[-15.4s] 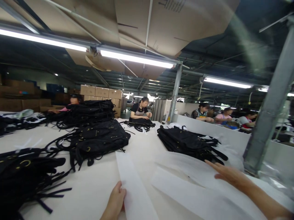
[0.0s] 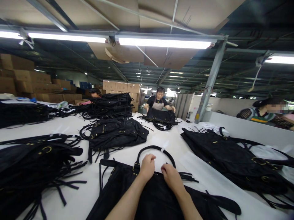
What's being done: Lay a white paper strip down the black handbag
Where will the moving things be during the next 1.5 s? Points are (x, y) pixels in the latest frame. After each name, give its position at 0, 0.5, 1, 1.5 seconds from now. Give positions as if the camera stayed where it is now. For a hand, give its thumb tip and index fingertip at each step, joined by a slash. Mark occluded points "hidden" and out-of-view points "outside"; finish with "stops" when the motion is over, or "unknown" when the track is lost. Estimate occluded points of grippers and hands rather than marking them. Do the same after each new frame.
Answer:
white paper strip: hidden (162, 164) (158, 158) (160, 208)
left hand: (154, 160)/(157, 158) outside/(162, 192) (163, 215)/(162, 192) outside/(137, 200)
right hand: (164, 168)/(161, 168) (162, 166)/(164, 164) (161, 142)/(165, 144) outside/(162, 219)

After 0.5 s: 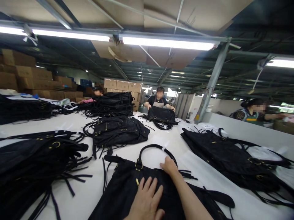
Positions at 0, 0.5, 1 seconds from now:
white paper strip: (164, 161) (159, 155) (163, 198)
left hand: (168, 213)/(164, 186) (164, 207)/(164, 186) (135, 218)/(142, 191)
right hand: (163, 163)/(165, 161) (163, 140)/(167, 143) outside/(165, 207)

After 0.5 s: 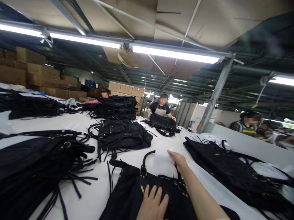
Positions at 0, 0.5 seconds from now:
white paper strip: (164, 164) (173, 208)
left hand: (169, 219)/(168, 197) outside/(150, 200)
right hand: (168, 149)/(172, 151) outside/(174, 219)

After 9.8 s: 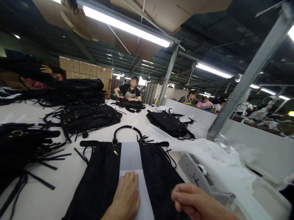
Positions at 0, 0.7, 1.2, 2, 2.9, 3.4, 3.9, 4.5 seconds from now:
left hand: (137, 192)/(138, 177) (139, 194)/(140, 176) (139, 194)/(139, 178) (140, 189)/(141, 175) (140, 189)/(141, 174) (131, 189)/(134, 178) (131, 188)/(134, 178) (132, 194)/(134, 183)

